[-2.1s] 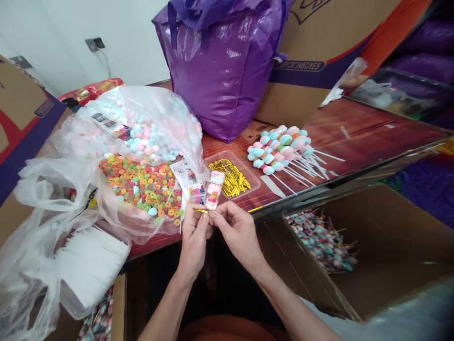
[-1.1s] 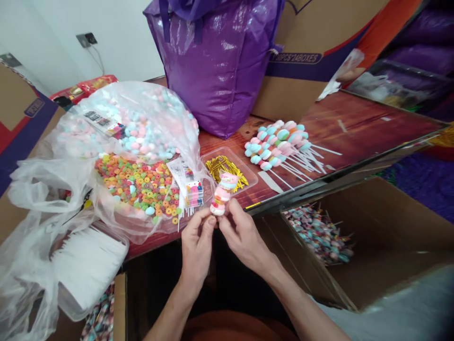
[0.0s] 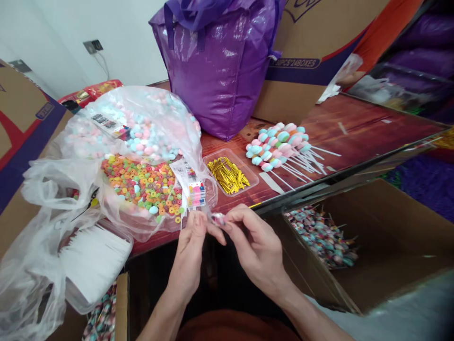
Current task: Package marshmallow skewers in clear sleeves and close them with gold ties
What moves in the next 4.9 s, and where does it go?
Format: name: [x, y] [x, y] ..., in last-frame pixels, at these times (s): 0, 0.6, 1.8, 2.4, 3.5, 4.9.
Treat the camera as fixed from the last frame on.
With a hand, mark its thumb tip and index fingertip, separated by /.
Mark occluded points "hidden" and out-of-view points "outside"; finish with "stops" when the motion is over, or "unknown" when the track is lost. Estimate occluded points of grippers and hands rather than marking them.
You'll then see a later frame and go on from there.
marshmallow skewer in clear sleeve: [218, 219] [275, 200] hidden hidden hidden hidden
pastel marshmallow skewer: hidden hidden hidden hidden [246, 190] [243, 219]
clear printed sleeve: hidden hidden [206, 210] [221, 210] [201, 193] [202, 203]
left hand: [201, 219]/[217, 237] [219, 204]/[223, 198] [202, 209]/[202, 209] [213, 202]/[205, 209] [188, 188]/[188, 194] [188, 193]/[189, 197]
right hand: [226, 221]/[222, 231] [276, 233]/[269, 233] [213, 213]/[213, 219] [236, 205]/[245, 222] [272, 201]/[268, 203] [271, 225]/[266, 233]

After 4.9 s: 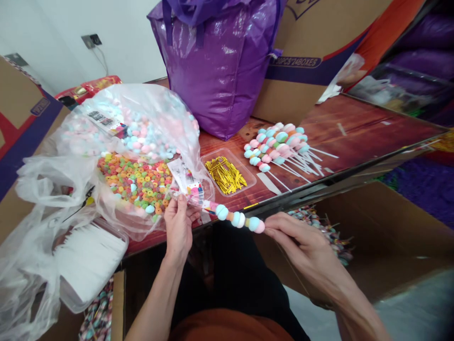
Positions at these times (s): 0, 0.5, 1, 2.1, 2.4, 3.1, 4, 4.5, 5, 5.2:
pastel marshmallow skewer: [239, 220] [239, 221] [225, 217] [213, 209] [208, 206] [197, 204] [188, 188] [198, 186] [218, 191] [210, 190]
clear printed sleeve: [199, 203] [199, 204] [205, 207] [211, 207] [209, 207] [198, 205] [188, 186] [198, 185] [218, 190] [210, 188]
gold twist tie: hidden hidden hidden hidden hidden hidden hidden [210, 193] [207, 211] [211, 213]
left hand: [184, 193]/[187, 197] [185, 195]/[187, 200] [193, 199]/[196, 199] [214, 202]/[216, 203] [212, 205]/[216, 204] [212, 212]/[216, 214] [190, 203]/[189, 209] [195, 200]/[193, 203] [211, 211]/[209, 215] [208, 206]/[202, 213]
right hand: [267, 227]/[262, 234] [269, 230]/[264, 235] [252, 230]/[247, 235] [227, 224]/[228, 236] [223, 223]/[231, 237] [213, 225]/[215, 236] [220, 165]/[217, 170] [214, 190]/[211, 196] [214, 210]/[215, 216] [216, 214]/[216, 218]

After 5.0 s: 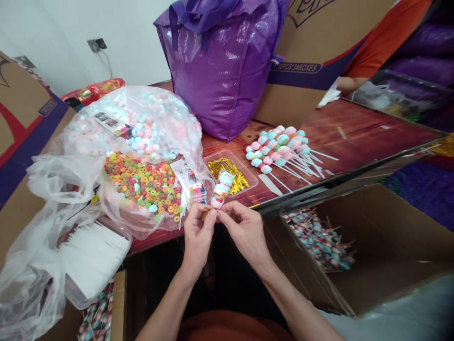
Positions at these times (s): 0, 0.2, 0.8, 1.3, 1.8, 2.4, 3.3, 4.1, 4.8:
pastel marshmallow skewer: [221, 190] [213, 189] [221, 192] [240, 203] [229, 196] [230, 218] hidden hidden hidden
clear printed sleeve: [221, 189] [213, 187] [221, 190] [240, 201] [229, 195] [230, 218] hidden hidden hidden
gold twist tie: [211, 210] [214, 212] [207, 204] hidden hidden [246, 224] hidden hidden hidden
clear printed sleeve: hidden hidden hidden hidden hidden hidden [190, 185] [210, 211] [224, 210]
left hand: [215, 210]/[212, 215] [211, 205]/[206, 212] [215, 206]/[210, 214] [226, 217]/[230, 220] [229, 215]/[227, 217] [218, 214]/[234, 239] [193, 184]/[195, 184] [200, 212]/[214, 216] [219, 205]/[212, 210]
right hand: [217, 210]/[218, 215] [219, 213]/[218, 217] [218, 211]/[220, 217] [230, 219]/[229, 222] [235, 229]/[222, 223] [240, 223]/[233, 227] [303, 228]/[292, 223] [211, 214]/[214, 218] [242, 210]/[242, 232]

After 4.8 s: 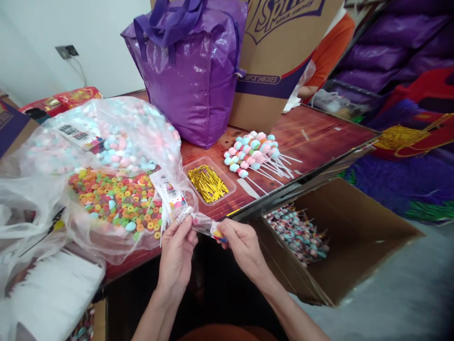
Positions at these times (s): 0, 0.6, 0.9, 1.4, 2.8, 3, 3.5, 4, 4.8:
pastel marshmallow skewer: [237, 169] [237, 169] [239, 170] [226, 226] [209, 230] [207, 230] [203, 232] [197, 230] [196, 229]
clear printed sleeve: [201, 223] [197, 209] [185, 208] [183, 214] [188, 218] [189, 219] [188, 220] [183, 214] [180, 215]
left hand: [195, 218]/[190, 224] [186, 200]/[182, 205] [172, 201]/[170, 206] [170, 206]/[170, 210] [189, 214]/[189, 215] [189, 215]/[191, 215] [191, 214]/[194, 214] [190, 212]/[198, 213] [185, 211]/[191, 209]
right hand: [219, 221]/[221, 243] [250, 178]/[250, 179] [255, 185]/[253, 187] [253, 237]/[250, 242] [234, 243]/[225, 248] [230, 244]/[224, 251] [226, 247]/[218, 253] [218, 249]/[213, 261] [217, 246]/[212, 247]

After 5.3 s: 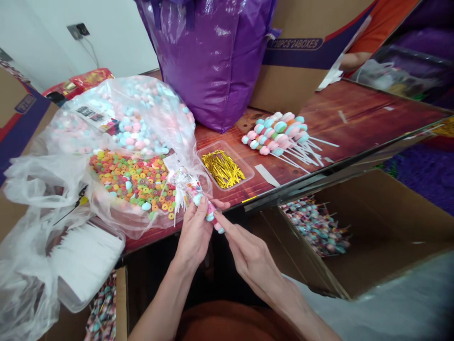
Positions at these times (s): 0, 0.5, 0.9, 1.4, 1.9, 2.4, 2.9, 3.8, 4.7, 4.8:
pastel marshmallow skewer: [209, 213] [210, 209] [210, 208] [208, 210] [210, 204] [204, 204] [206, 206] [197, 198] [191, 194] [186, 195]
clear printed sleeve: [198, 199] [198, 199] [200, 198] [196, 196] [199, 194] [199, 197] [201, 201] [196, 197] [191, 194] [186, 194]
left hand: [207, 196]/[213, 198] [209, 195]/[214, 199] [217, 199]/[221, 205] [208, 195]/[215, 200] [211, 197]/[217, 199] [204, 193]/[213, 197] [198, 192]/[206, 193] [207, 199]/[212, 199] [203, 208]/[210, 203] [197, 207]/[202, 206]
right hand: [232, 236]/[214, 213] [232, 233]/[211, 218] [231, 231]/[212, 214] [232, 230]/[221, 216] [229, 222]/[224, 224] [221, 222]/[213, 224] [222, 226]/[215, 228] [216, 229]/[213, 240] [205, 211]/[212, 232] [201, 216]/[207, 238]

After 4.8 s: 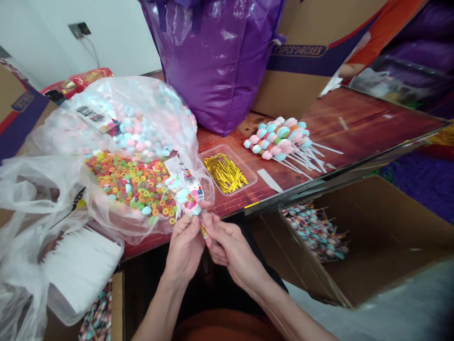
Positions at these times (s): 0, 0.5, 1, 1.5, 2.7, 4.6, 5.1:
pastel marshmallow skewer: [189, 201] [186, 193] [188, 187] [194, 181] [194, 185] [238, 198] [234, 206]
clear printed sleeve: [189, 200] [186, 191] [188, 185] [194, 180] [194, 183] [238, 196] [234, 204]
gold twist tie: hidden hidden [225, 179] [219, 182] [191, 205] [236, 227] [240, 244]
left hand: [200, 214]/[206, 212] [194, 208]/[192, 219] [191, 204]/[191, 215] [195, 197]/[189, 201] [195, 198]/[191, 204] [232, 216]/[235, 213] [244, 228]/[245, 234]
right hand: [204, 223]/[210, 246] [216, 170]/[216, 173] [231, 173]/[226, 176] [222, 181]/[220, 178] [217, 191]/[210, 187] [244, 226]/[238, 233] [248, 243]/[235, 245]

